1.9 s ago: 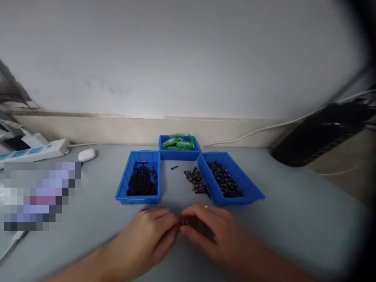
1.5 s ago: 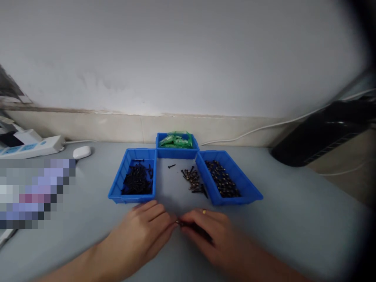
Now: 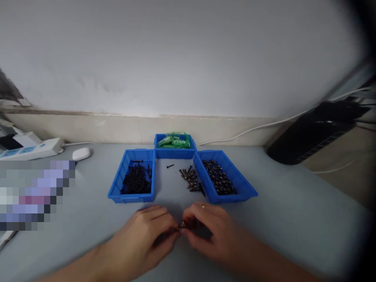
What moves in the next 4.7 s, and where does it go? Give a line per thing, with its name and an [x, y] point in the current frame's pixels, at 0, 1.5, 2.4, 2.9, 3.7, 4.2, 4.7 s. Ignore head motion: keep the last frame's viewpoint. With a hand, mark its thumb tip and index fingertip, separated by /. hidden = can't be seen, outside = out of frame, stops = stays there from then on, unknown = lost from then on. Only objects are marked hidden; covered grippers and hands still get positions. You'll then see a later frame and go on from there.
left hand: [176, 234]/[173, 244] [173, 237]/[177, 237] [175, 229]/[174, 244] [175, 231]/[178, 240] [172, 219]/[179, 225] [178, 240]/[172, 250] [174, 231]/[184, 233]
right hand: [187, 231]/[186, 229] [183, 236]/[189, 243] [188, 238]/[186, 235] [190, 235]/[186, 232] [188, 226]/[184, 224] [186, 238]/[186, 244] [184, 238]/[184, 238]

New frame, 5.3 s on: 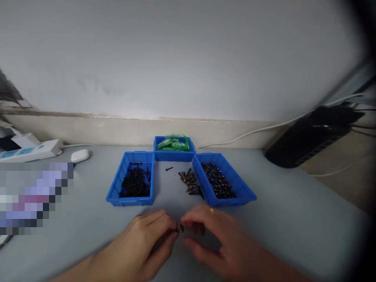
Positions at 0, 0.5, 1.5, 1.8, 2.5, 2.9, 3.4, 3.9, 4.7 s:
left hand: [172, 235]/[176, 245] [172, 234]/[177, 247] [175, 242]/[179, 247] [173, 231]/[179, 231] [172, 230]/[177, 243] [174, 235]/[174, 244] [174, 243]/[172, 245] [172, 228]/[173, 241] [175, 234]/[176, 247]
right hand: [189, 242]/[182, 227] [184, 240]/[183, 234] [179, 245]/[183, 247] [183, 239]/[185, 239] [189, 240]/[178, 230] [192, 237]/[187, 234] [185, 241]/[189, 246] [189, 240]/[187, 240] [183, 241]/[185, 236]

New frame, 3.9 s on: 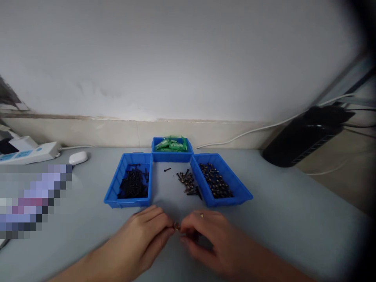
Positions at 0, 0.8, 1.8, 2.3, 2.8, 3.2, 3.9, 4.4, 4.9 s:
black screw: [175, 226] [177, 234] [177, 232] [178, 231] [174, 230] [175, 234] [176, 237] stops
small brass nut: [177, 226] [180, 233] [182, 232] [183, 231] [177, 230] [178, 234] [180, 237] stops
left hand: [169, 229]/[170, 241] [172, 235]/[173, 248] [175, 249]/[180, 246] [171, 233]/[170, 241] [170, 232]/[171, 245] [171, 237]/[173, 248] [175, 249]/[175, 258] [172, 241]/[175, 253] [166, 246]/[173, 256]
right hand: [186, 241]/[183, 240] [180, 241]/[182, 236] [182, 244]/[176, 241] [188, 238]/[186, 236] [185, 242]/[179, 231] [182, 242]/[178, 236] [183, 251]/[183, 251] [184, 246]/[184, 242] [185, 250]/[174, 236]

